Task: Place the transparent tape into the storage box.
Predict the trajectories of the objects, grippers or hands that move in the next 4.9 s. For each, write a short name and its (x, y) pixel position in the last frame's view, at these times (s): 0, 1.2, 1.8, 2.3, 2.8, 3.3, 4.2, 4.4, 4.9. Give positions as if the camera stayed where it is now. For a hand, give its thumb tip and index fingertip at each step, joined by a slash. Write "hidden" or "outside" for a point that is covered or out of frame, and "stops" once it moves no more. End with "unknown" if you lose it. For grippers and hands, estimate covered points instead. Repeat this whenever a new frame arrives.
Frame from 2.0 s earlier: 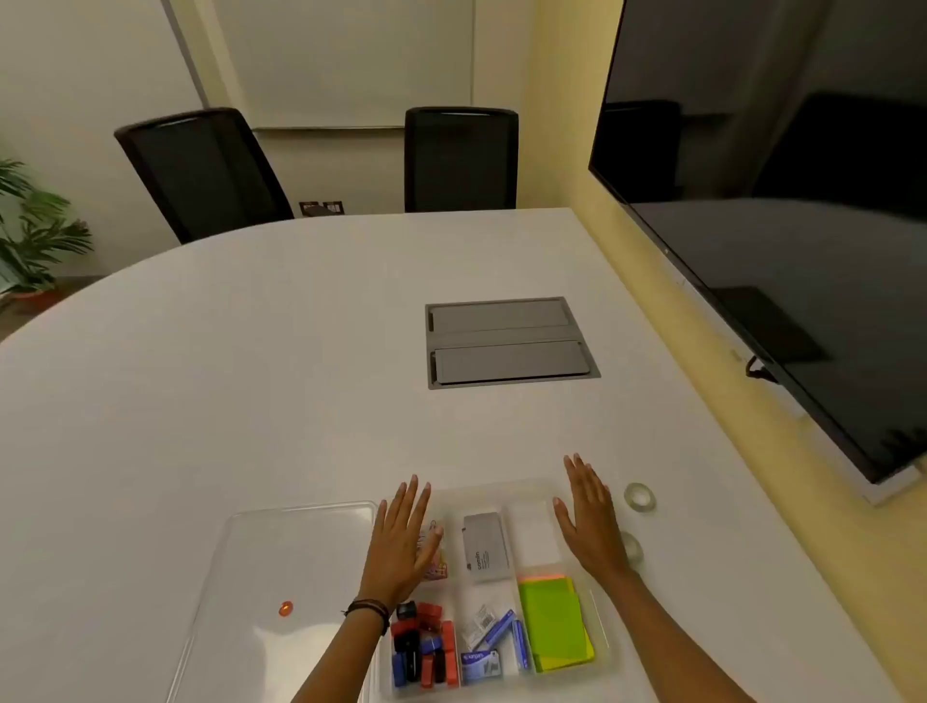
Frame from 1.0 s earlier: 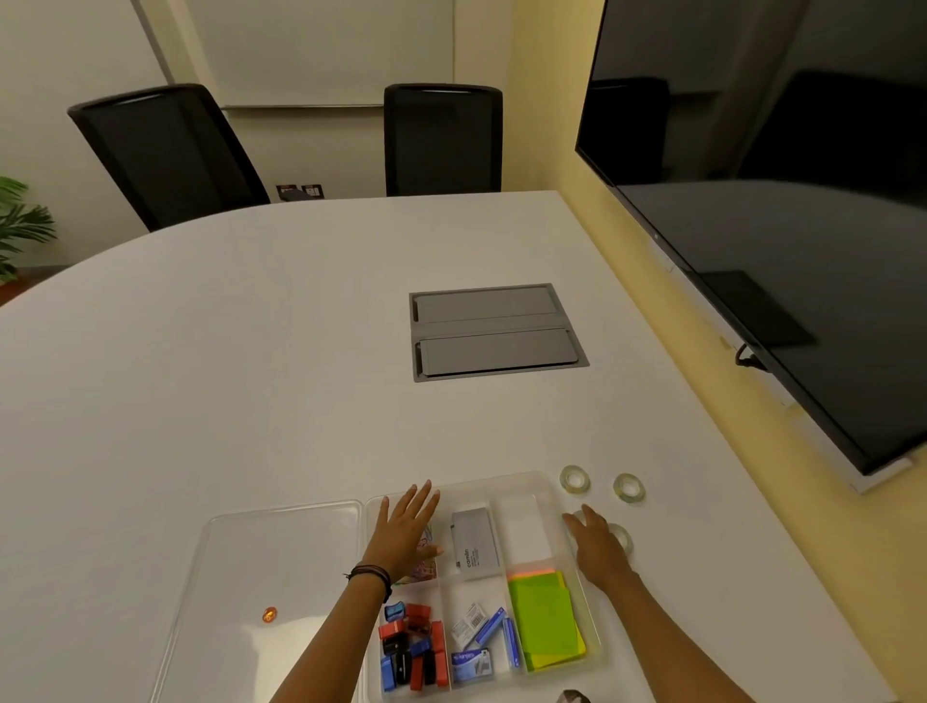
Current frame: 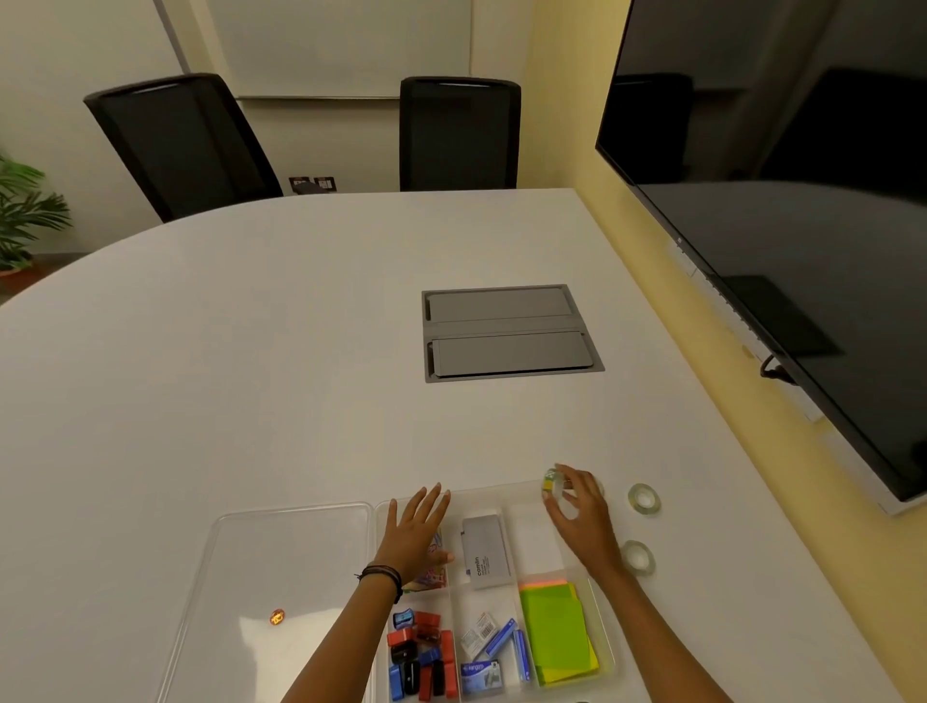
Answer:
transparent tape roll: (553, 484) (516, 516) stops
transparent tape roll: (594, 487) hidden (581, 495) (591, 540) (558, 493) (531, 533) (540, 528) stops
transparent tape roll: (636, 557) (636, 557) (636, 557) (636, 557) (636, 557) (636, 557) (634, 564) (629, 569) (576, 511)
right hand: (544, 496)/(552, 468) (567, 475)/(561, 459) (585, 516)/(576, 482) (596, 552)/(592, 522) (550, 492)/(555, 480) (554, 545)/(522, 521) (631, 586)/(631, 554) (634, 594)/(627, 559) (575, 505)/(573, 499)

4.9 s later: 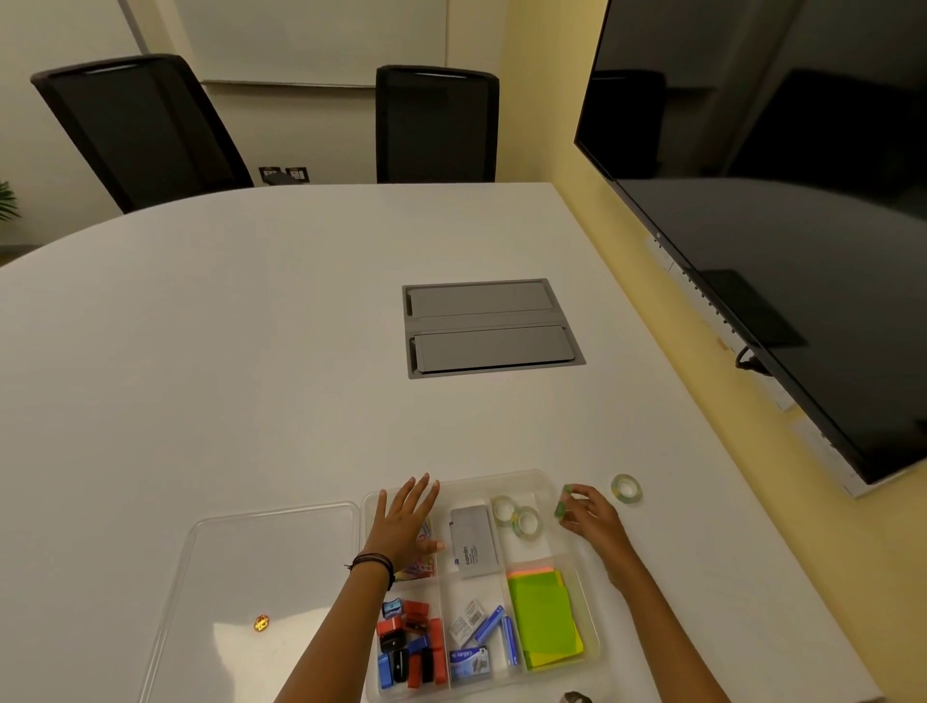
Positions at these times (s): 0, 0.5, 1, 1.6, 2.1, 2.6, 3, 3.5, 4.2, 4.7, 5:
transparent tape roll: (563, 503) (517, 540) (513, 548) stops
transparent tape roll: (626, 488) (626, 488) (626, 488) (621, 484) (607, 513) (598, 534) (555, 481) (525, 509) (528, 515) (523, 519) (519, 520)
right hand: (562, 497)/(560, 491) (506, 549)/(510, 522) (548, 510)/(533, 498) (630, 520)/(613, 476) (611, 532)/(606, 510) (608, 550)/(586, 532) (559, 468)/(553, 466) (519, 520)/(515, 495) (532, 513)/(521, 494) (532, 517)/(517, 501) (538, 528)/(507, 497)

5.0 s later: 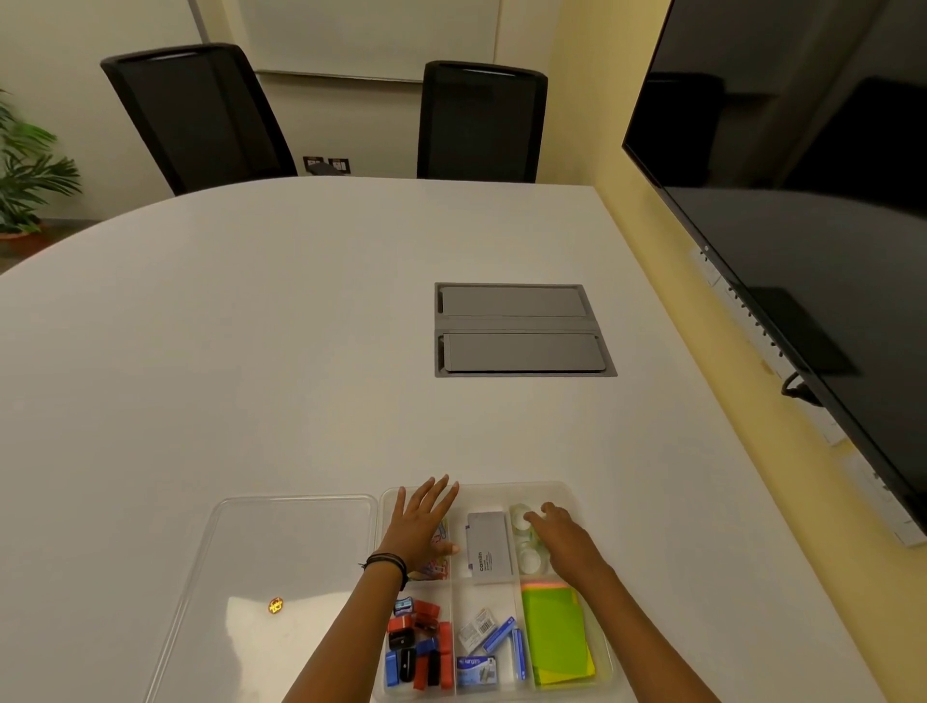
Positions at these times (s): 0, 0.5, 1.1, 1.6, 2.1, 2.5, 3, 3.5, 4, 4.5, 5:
transparent tape roll: (537, 532) (538, 533) (538, 534) (540, 534) (542, 535) (543, 535) (525, 512) stops
right hand: (556, 542)/(527, 506) (527, 535)/(519, 516) (550, 527)/(540, 517) (543, 528)/(539, 518) (547, 537)/(543, 525) (558, 535)/(543, 543) (542, 509)/(532, 504) (516, 521)/(520, 499) (521, 528)/(512, 511) (533, 529)/(518, 509) (539, 531)/(517, 509)

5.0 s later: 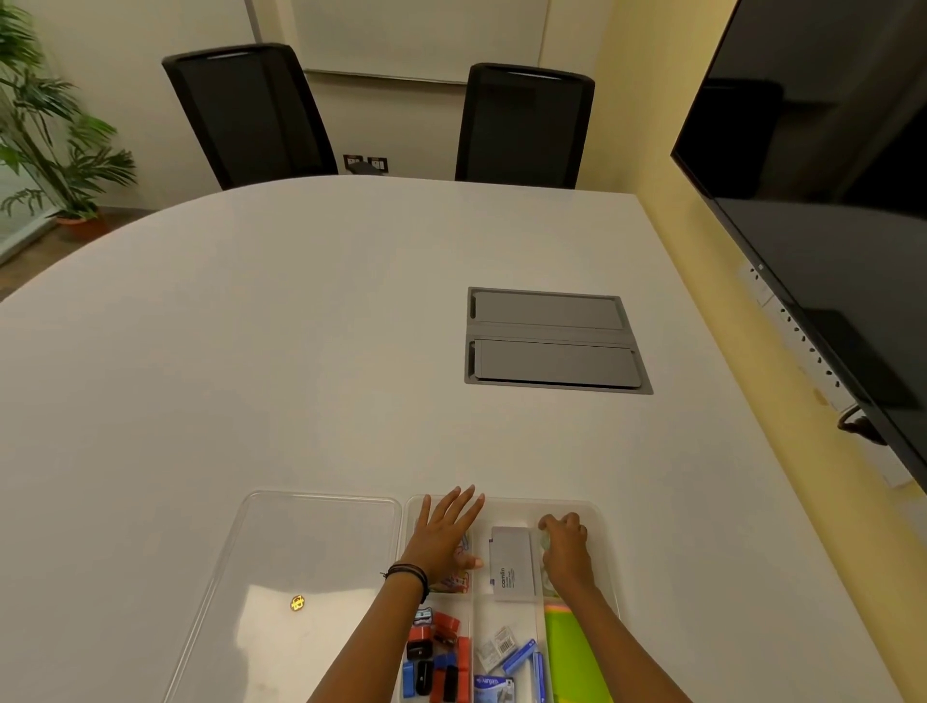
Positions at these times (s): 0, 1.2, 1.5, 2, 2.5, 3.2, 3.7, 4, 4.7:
right hand: (565, 552)/(543, 526) (561, 570)/(566, 560) (576, 566)/(564, 570) (581, 563)/(571, 572) (577, 567)/(567, 571) (547, 567)/(559, 558) (552, 577)/(569, 557) (554, 578)/(573, 553) (550, 580)/(575, 551)

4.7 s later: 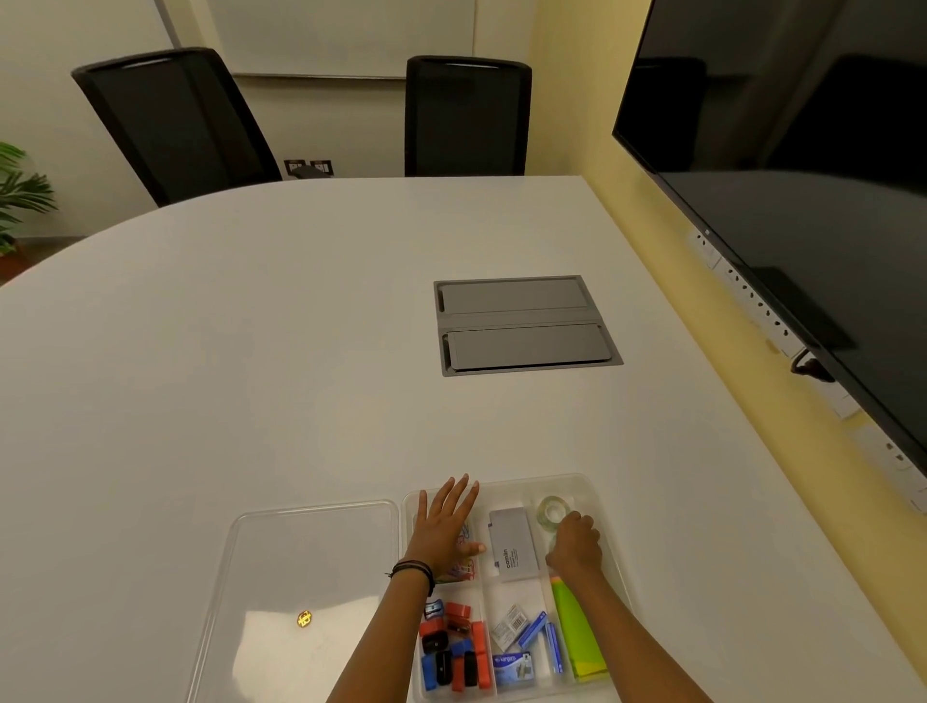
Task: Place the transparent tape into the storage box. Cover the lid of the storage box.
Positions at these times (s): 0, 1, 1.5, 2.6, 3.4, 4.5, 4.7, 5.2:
clear plastic box lid: (304, 618) (304, 618) (304, 618) (304, 618) (304, 618) (313, 621) (315, 620) (282, 538)
left hand: (484, 542)/(473, 480) (485, 541)/(473, 480) (484, 542)/(473, 481) (483, 540)/(473, 480) (354, 548)/(334, 509) (213, 687)/(209, 695) (206, 677)/(200, 675) (166, 561)/(167, 550)
right hand: (551, 553)/(570, 522) (545, 558)/(569, 526) (540, 538)/(571, 512) (543, 514)/(545, 485) (454, 531)/(435, 513) (381, 651)/(386, 626) (382, 650)/(380, 627) (390, 537)/(371, 523)

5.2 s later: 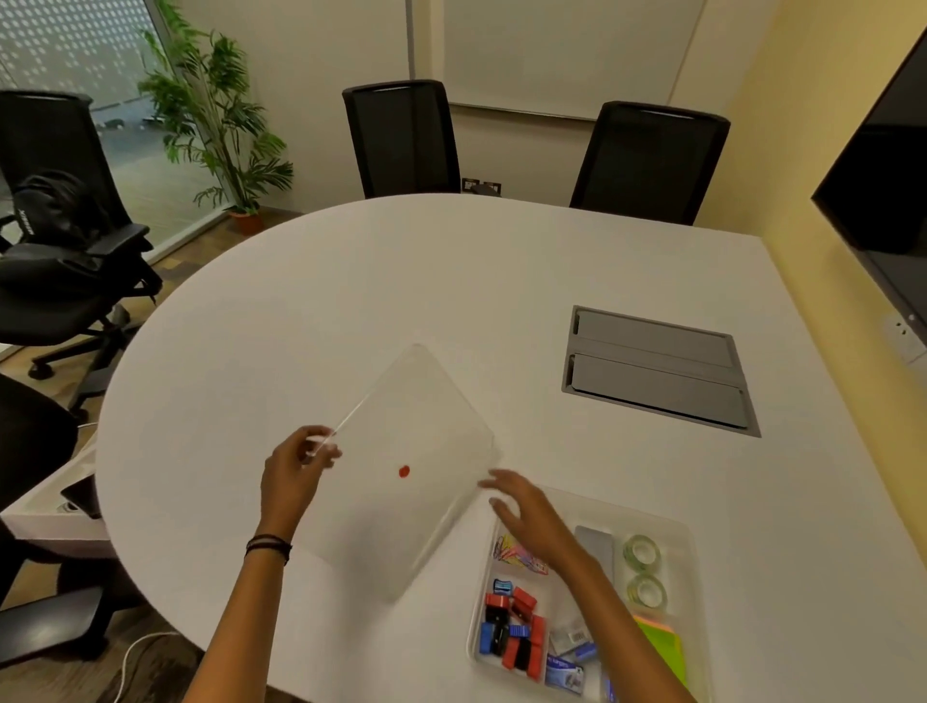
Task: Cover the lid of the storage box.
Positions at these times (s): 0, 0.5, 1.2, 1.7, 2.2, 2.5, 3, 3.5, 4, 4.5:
clear plastic box lid: (401, 471) (511, 424) (615, 480) (626, 488) (601, 543) (588, 566) (586, 587) stops
left hand: (333, 447)/(336, 439) (447, 380)/(450, 365) (565, 410)/(574, 390) (534, 431)/(503, 389) (510, 497)/(504, 475) (511, 525)/(491, 500) (510, 542)/(492, 521) (498, 540)/(482, 525) (526, 516)/(515, 479) (522, 515)/(508, 477)
right hand: (491, 500)/(477, 483) (655, 434)/(665, 396) (758, 507)/(760, 500) (763, 538)/(760, 532) (716, 594)/(719, 579) (703, 608)/(704, 601) (700, 626)/(699, 623) (695, 610)/(713, 603) (668, 565)/(676, 526) (661, 560)/(664, 526)

